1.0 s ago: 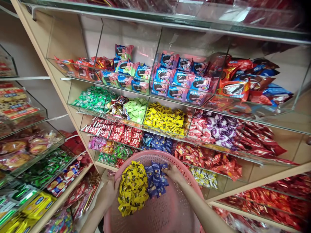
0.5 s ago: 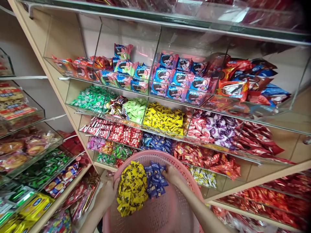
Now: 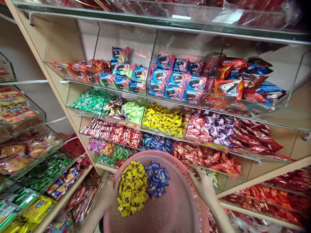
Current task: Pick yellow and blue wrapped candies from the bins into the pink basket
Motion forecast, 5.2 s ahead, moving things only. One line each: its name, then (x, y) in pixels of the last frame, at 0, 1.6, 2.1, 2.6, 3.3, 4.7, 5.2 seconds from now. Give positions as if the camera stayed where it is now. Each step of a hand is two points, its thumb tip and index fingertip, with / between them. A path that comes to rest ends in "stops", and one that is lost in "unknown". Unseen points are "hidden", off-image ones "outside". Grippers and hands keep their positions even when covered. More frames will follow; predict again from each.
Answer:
pink plastic basket with candies: (155, 201) (87, 232) outside (126, 221) (131, 213) (131, 206) (134, 210)
blue wrapped candy: hidden hidden hidden hidden hidden (165, 152) (143, 161)
right hand: (188, 173)/(189, 167) outside/(149, 211) outside/(151, 215) (178, 190)/(175, 184) (156, 148)/(156, 146) (165, 152)/(164, 152) (146, 158)/(145, 160)

